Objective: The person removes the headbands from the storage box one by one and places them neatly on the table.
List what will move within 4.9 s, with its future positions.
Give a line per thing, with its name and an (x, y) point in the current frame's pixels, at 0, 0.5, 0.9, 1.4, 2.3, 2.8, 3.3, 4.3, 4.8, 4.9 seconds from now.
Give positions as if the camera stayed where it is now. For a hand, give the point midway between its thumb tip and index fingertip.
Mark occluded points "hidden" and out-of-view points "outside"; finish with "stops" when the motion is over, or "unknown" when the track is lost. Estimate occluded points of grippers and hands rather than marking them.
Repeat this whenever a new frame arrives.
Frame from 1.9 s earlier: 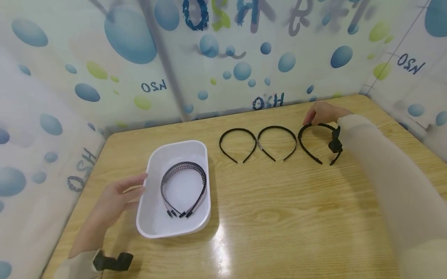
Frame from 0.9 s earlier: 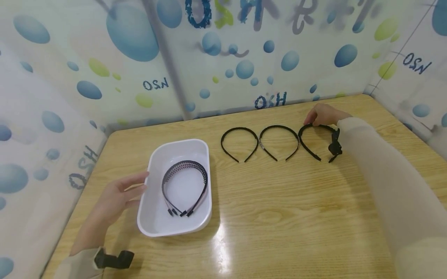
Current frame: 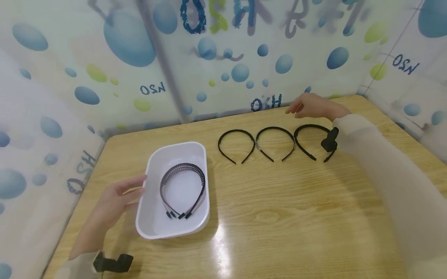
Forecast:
right hand: (287, 114) (261, 119) (232, 128) (197, 143) (166, 158) (163, 162) (169, 167) stops

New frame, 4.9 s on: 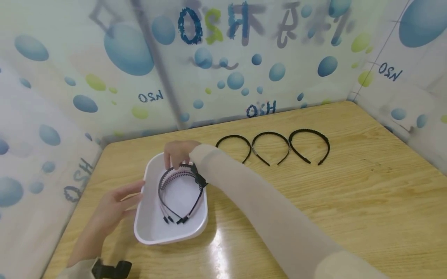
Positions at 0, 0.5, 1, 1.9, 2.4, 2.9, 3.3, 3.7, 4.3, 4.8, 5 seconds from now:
black toothed headband: (181, 190) (180, 186) (177, 182) (182, 173) (201, 164) (225, 161) (235, 167) (239, 178) (239, 188) (239, 191) (239, 192)
right hand: (168, 169) (166, 164) (162, 161) (167, 150) (186, 139) (209, 136) (220, 144) (225, 155) (225, 166) (226, 169) (226, 170)

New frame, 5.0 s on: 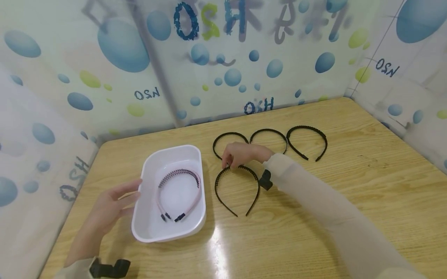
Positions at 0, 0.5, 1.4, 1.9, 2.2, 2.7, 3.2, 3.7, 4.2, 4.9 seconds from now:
right hand: (223, 168) (223, 170) (223, 170) (218, 166) (213, 163) (196, 159) (182, 163) (171, 165) (163, 167) (158, 170)

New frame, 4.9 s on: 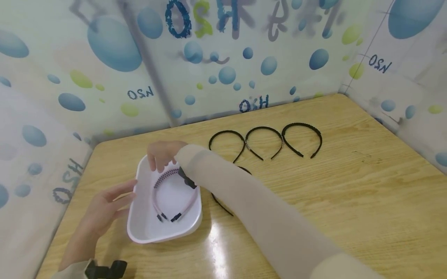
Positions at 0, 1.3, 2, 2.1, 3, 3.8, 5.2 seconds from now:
pink toothed headband: (175, 194) (175, 193) (175, 192) (175, 191) (171, 190) (176, 181) (217, 163)
right hand: (152, 171) (165, 172) (162, 172) (162, 172) (155, 170) (160, 161) (196, 146)

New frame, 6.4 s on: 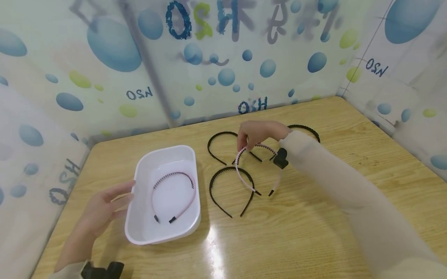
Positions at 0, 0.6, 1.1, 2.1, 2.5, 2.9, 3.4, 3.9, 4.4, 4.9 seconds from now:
pink toothed headband: (258, 168) (274, 176) (277, 180) (277, 184) stops
right hand: (238, 151) (253, 158) (257, 162) (256, 167) (257, 167) (257, 166) (249, 158) (227, 155) (202, 156) (178, 161)

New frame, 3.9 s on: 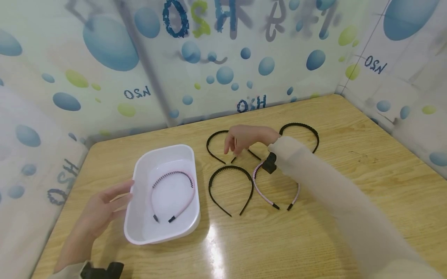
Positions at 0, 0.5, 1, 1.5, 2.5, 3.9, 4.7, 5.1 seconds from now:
pink toothed headband: (172, 195) (172, 195) (172, 195) (172, 195) (172, 195) (170, 195) (170, 191) (167, 188)
right hand: (225, 154) (201, 155) (177, 161) (161, 168) (155, 174) (158, 175) (154, 171) (149, 168)

